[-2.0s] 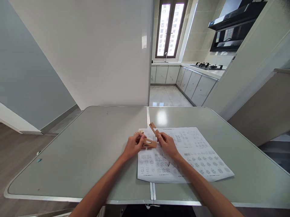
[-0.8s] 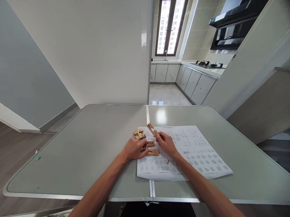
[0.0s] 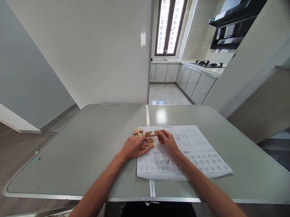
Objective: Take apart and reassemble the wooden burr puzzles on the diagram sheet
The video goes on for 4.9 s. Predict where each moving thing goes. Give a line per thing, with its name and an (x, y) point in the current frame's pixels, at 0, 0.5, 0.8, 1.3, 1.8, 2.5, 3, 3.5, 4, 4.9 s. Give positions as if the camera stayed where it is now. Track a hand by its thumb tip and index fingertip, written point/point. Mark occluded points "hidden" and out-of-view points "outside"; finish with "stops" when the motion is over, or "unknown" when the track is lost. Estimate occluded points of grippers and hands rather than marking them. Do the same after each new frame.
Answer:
flat brown notched wooden slat: (153, 134) (148, 137) (148, 137) (148, 137) (148, 138) (143, 138) stops
flat brown notched wooden slat: (148, 146) (148, 143) (146, 145) (144, 148) (145, 148) (143, 150) stops
flat brown slotted wooden slat: (149, 140) (148, 140) (147, 141) (147, 142) (147, 142) (141, 145) stops
left hand: (149, 148)/(146, 143) (149, 146)/(144, 139) (150, 148)/(146, 141) (149, 149)/(146, 147) (150, 151)/(146, 148) (138, 132)/(136, 138) (132, 127)/(129, 135) (132, 126)/(130, 132) (130, 125)/(127, 131) (128, 125)/(125, 131)
right hand: (159, 131)/(159, 137) (153, 137)/(155, 142) (151, 141)/(151, 143) (150, 145)/(150, 146) (149, 144)/(152, 145) (153, 140)/(153, 142) (151, 140)/(152, 143) (151, 139)/(152, 142) (149, 142)/(149, 145) unknown

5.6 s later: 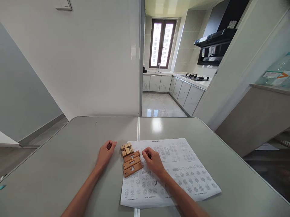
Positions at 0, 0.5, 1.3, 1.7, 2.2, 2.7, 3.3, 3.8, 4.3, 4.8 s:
light wooden burr puzzle: (127, 149) (127, 149) (127, 149) (125, 148) (142, 165) (149, 190) (147, 194) (148, 193) stops
left hand: (117, 142)/(113, 148) (117, 143)/(115, 149) (116, 145)/(113, 150) (115, 145)/(112, 152) (115, 148)/(112, 155) (133, 192)/(129, 194) (140, 196)/(140, 189) (137, 193)/(137, 188) (133, 190)/(119, 200) (136, 198)/(119, 201)
right hand: (143, 152)/(145, 157) (143, 152)/(145, 158) (125, 156)/(129, 142) (125, 153)/(128, 144) (137, 169)/(145, 157) (148, 196)/(154, 183) (148, 198)/(153, 185) (149, 199)/(153, 185) (149, 198)/(154, 184) (149, 198)/(155, 183)

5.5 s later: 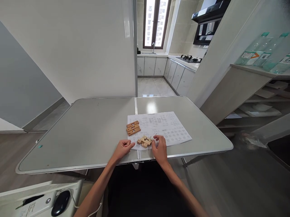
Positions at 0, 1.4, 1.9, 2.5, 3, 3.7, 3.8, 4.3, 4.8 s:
light wooden burr puzzle: (145, 142) (145, 142) (145, 142) (145, 143) (144, 143) (144, 142) (144, 141) (142, 140) (137, 141)
left hand: (135, 142)/(125, 147) (137, 142)/(128, 147) (137, 143)/(133, 146) (141, 147)/(140, 144) (141, 148)/(140, 144) (139, 146)/(139, 144) (139, 146)/(138, 144) (135, 143)/(135, 142) (134, 144)/(133, 144)
right hand: (155, 140)/(154, 139) (155, 141)/(161, 150) (154, 141)/(159, 149) (152, 143)/(156, 150) (151, 140)/(151, 140) (152, 140)/(151, 139) (152, 140)/(152, 138) (151, 142)/(151, 139) (140, 142)/(141, 137)

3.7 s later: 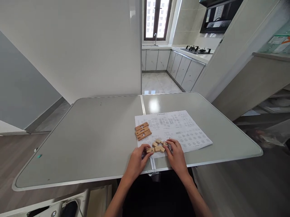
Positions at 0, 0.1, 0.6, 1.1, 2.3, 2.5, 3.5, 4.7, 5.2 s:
light wooden burr puzzle: (157, 147) (157, 146) (155, 146) (150, 147) (151, 147) (150, 147) (152, 153) (147, 151) (149, 152)
left hand: (152, 153)/(150, 149) (152, 153)/(150, 150) (147, 150)/(146, 148) (146, 151)/(144, 150) (148, 155)/(145, 156) (149, 156)/(146, 154) (157, 166)/(153, 148) (153, 157)/(148, 143) (155, 162)/(149, 145)
right hand: (166, 145)/(164, 142) (167, 145)/(165, 142) (166, 148)/(165, 144) (154, 149)/(153, 142) (159, 143)/(152, 149) (158, 143)/(154, 153) (159, 143)/(155, 151) (161, 153)/(154, 149) (159, 155)/(153, 151)

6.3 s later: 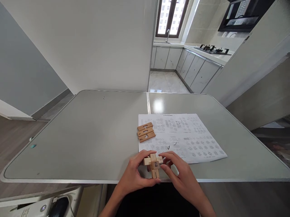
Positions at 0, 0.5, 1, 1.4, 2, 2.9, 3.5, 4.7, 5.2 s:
light wooden burr puzzle: (154, 165) (156, 173) (178, 139) (195, 124) (195, 122) stops
flat brown notched wooden slat: (145, 126) (145, 126) (145, 126) (145, 126) (145, 126) (144, 125) (143, 116) (144, 125) (139, 119)
flat brown notched wooden slat: (147, 137) (147, 137) (147, 137) (147, 137) (147, 137) (145, 139) (147, 123) (154, 118) (154, 117)
left hand: (161, 182)/(157, 154) (164, 195)/(163, 162) (156, 164)/(154, 148) (156, 164)/(157, 158) (156, 164)/(157, 160) (145, 126)/(140, 129) (139, 117)/(143, 119) (148, 132)/(143, 131) (141, 120)/(141, 124)
right hand: (163, 164)/(159, 159) (163, 167)/(165, 182) (182, 141)/(180, 150) (196, 126)/(199, 127) (195, 121)/(198, 123) (148, 141)/(147, 138) (153, 125)/(153, 130) (157, 121)/(156, 125) (160, 121)/(158, 124)

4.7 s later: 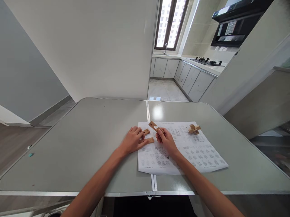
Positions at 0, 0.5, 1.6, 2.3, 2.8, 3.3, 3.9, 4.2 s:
flat brown notched wooden slat: (145, 133) (140, 127) (145, 127) (152, 130) (153, 131) (153, 132) (154, 132) (158, 130)
flat brown notched wooden slat: (155, 127) (155, 125) (149, 133) (148, 130) (148, 130) (147, 130) (149, 129) (155, 126)
left hand: (149, 141)/(144, 139) (141, 128)/(141, 132) (144, 135)/(147, 124) (150, 139)/(154, 126) (150, 140)/(156, 127) (151, 141)/(156, 128) (151, 143)/(157, 129) (148, 140)/(148, 132)
right hand: (158, 129)/(157, 133) (160, 129)/(158, 132) (153, 134)/(152, 139) (153, 134)/(151, 132) (152, 135)/(149, 131) (153, 135)/(151, 133) (153, 134)/(152, 138) (159, 130)/(157, 132)

